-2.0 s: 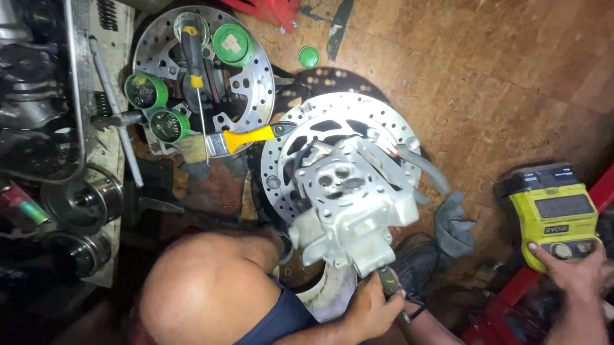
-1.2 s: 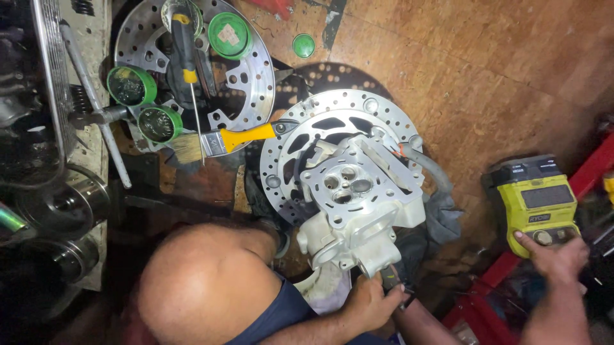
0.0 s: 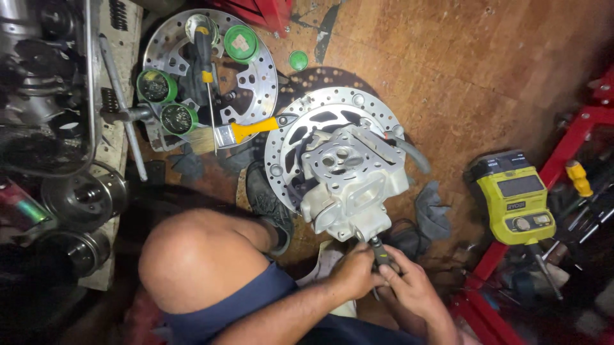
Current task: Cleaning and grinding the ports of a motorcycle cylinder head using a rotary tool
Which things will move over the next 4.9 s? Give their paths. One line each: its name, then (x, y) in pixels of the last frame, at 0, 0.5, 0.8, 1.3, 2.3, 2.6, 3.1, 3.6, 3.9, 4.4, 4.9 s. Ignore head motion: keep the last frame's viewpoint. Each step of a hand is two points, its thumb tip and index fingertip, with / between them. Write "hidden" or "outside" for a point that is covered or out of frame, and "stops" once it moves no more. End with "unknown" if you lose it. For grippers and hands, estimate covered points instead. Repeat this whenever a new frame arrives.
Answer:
left hand: (389, 280)/(383, 258) (358, 196)/(352, 161) (359, 195)/(353, 164) (359, 194)/(351, 164) (360, 198)/(351, 163) (359, 198)/(349, 163) (359, 199)/(349, 163) (359, 200)/(349, 162) (358, 200)/(348, 163) (360, 200)/(348, 164) (359, 198)/(347, 159)
right hand: (383, 268)/(382, 247) (375, 268)/(377, 258) (374, 266)/(375, 255) (372, 266)/(382, 263) (372, 267)/(386, 267) (370, 269)/(386, 271) stops

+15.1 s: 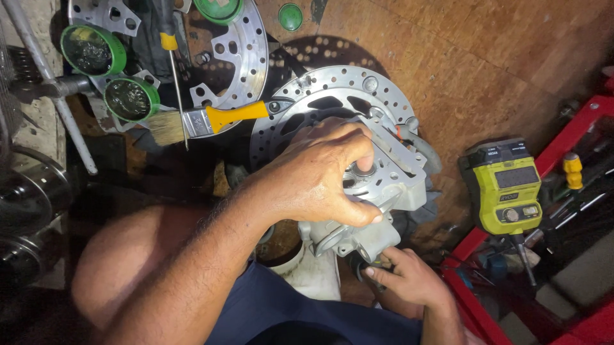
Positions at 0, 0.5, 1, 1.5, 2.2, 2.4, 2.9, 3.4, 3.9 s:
right hand: (368, 271)/(388, 272) (368, 271)/(391, 272) (367, 271)/(391, 272) (367, 272)/(389, 273) (367, 272)/(388, 273) (368, 272)/(390, 273) (367, 272)/(390, 273) (368, 272)/(385, 271) (374, 275)/(376, 261)

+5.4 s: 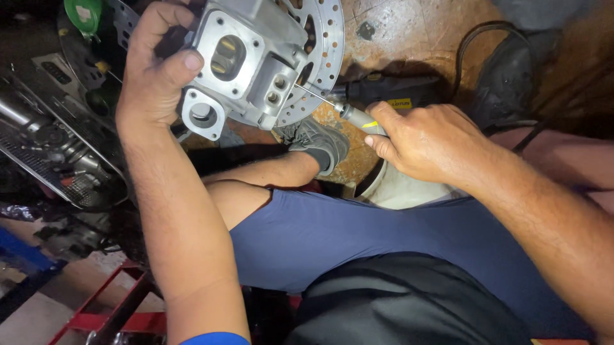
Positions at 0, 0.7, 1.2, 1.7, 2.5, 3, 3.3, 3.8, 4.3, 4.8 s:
silver motorcycle cylinder head: (246, 59) (242, 70) (242, 70) (243, 70) (222, 53) (198, 47) (199, 41) stops
gray rotary tool handpiece: (366, 123) (359, 124) (359, 124) (358, 123) (378, 122) (391, 127) (404, 126) (410, 129) (404, 129) (398, 124)
left hand: (197, 60)/(191, 25) (194, 60)/(192, 23) (191, 59)/(189, 20) (191, 58)/(188, 22) (211, 71)/(188, 25) (210, 86)/(183, 39) (208, 83)/(194, 39) (211, 85)/(198, 44) (212, 84)/(203, 43) (211, 84)/(198, 43)
right hand: (371, 142)/(379, 115) (370, 146)/(378, 121) (368, 146)/(378, 121) (367, 145)/(378, 119) (378, 143)/(383, 114) (382, 147)/(395, 129) (391, 145)/(412, 130) (393, 146)/(426, 134) (389, 146)/(417, 133) (385, 144)/(411, 129)

